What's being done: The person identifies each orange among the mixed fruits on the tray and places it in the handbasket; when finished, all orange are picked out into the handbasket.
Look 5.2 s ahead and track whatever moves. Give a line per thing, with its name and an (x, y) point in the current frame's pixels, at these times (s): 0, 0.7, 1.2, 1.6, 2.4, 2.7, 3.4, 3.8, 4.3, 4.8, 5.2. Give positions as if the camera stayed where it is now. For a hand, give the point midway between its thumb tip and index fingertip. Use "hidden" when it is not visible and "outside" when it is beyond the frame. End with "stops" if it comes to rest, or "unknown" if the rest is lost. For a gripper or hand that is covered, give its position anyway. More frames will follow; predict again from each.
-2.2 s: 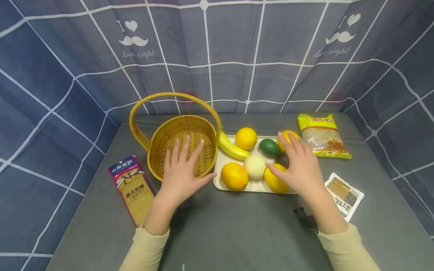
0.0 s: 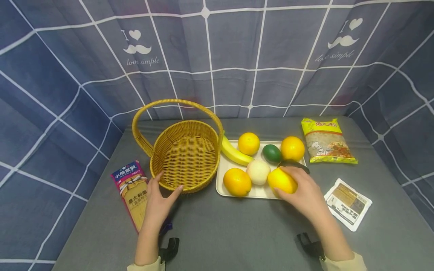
orange: (282, 182) (254, 167) (218, 164) (196, 160) (179, 170) (175, 171) (174, 174) stops
right hand: (278, 180) (249, 168) (211, 164) (189, 161) (172, 170) (169, 170) (167, 174) (167, 176) (168, 171) (189, 162) (221, 159)

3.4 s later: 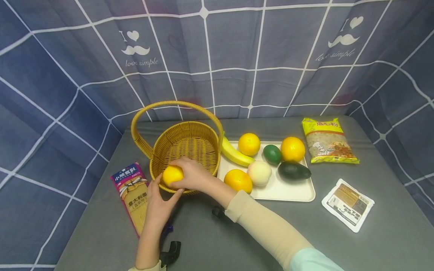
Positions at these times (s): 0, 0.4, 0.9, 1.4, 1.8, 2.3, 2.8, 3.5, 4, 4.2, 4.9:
orange: (238, 181) (238, 181) (238, 181) (238, 181) (238, 181) (238, 181) (238, 191) (233, 191) (230, 190) (228, 190) (227, 183)
right hand: (166, 176) (166, 177) (168, 173) (189, 164) (221, 161) (244, 166) (239, 177) (229, 182) (227, 183) (225, 183) (225, 174)

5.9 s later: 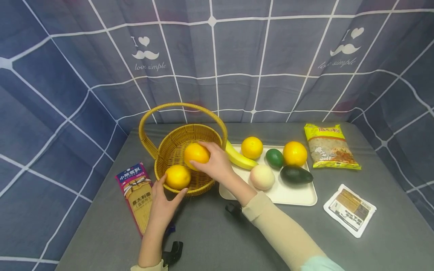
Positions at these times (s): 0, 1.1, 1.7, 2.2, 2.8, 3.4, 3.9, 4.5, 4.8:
right hand: (191, 152) (186, 150) (184, 151) (185, 152) (185, 152) (192, 150) (202, 152) (239, 141) (262, 136)

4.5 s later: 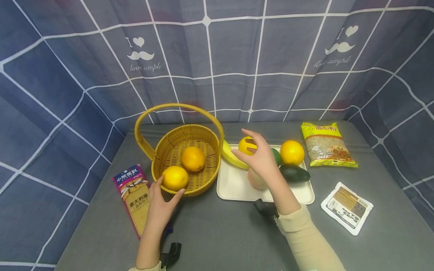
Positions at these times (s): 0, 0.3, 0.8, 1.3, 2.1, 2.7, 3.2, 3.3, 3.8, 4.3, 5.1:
orange: (292, 153) (292, 153) (292, 153) (292, 153) (292, 153) (292, 153) (293, 152) (293, 152) (295, 147) (277, 147) (235, 161)
right hand: (236, 141) (258, 135) (293, 133) (308, 142) (299, 149) (296, 149) (296, 149) (297, 149) (299, 144) (280, 145) (235, 161)

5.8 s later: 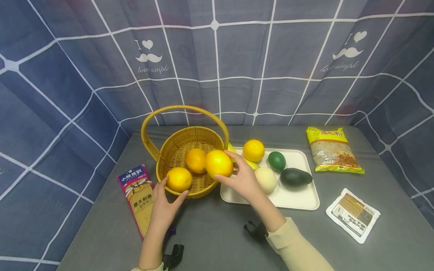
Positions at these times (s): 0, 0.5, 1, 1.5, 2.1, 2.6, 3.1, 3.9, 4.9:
orange: (219, 165) (210, 162) (204, 164) (202, 166) (206, 172) stops
right hand: (218, 164) (209, 161) (201, 164) (199, 166) (201, 166) (217, 158) (246, 140) (261, 139) (252, 143)

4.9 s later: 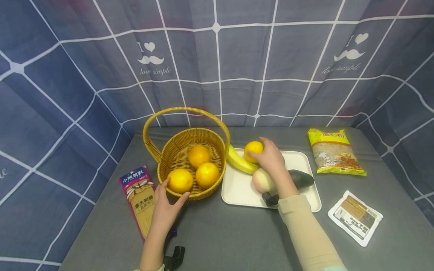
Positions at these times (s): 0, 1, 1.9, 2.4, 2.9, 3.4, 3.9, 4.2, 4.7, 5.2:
orange: (254, 151) (255, 151) (251, 144) (243, 148) (230, 154) (201, 160) (186, 156) (186, 157) (184, 156) (177, 156)
right hand: (254, 145) (254, 146) (251, 140) (243, 144) (230, 150) (199, 155) (183, 152) stops

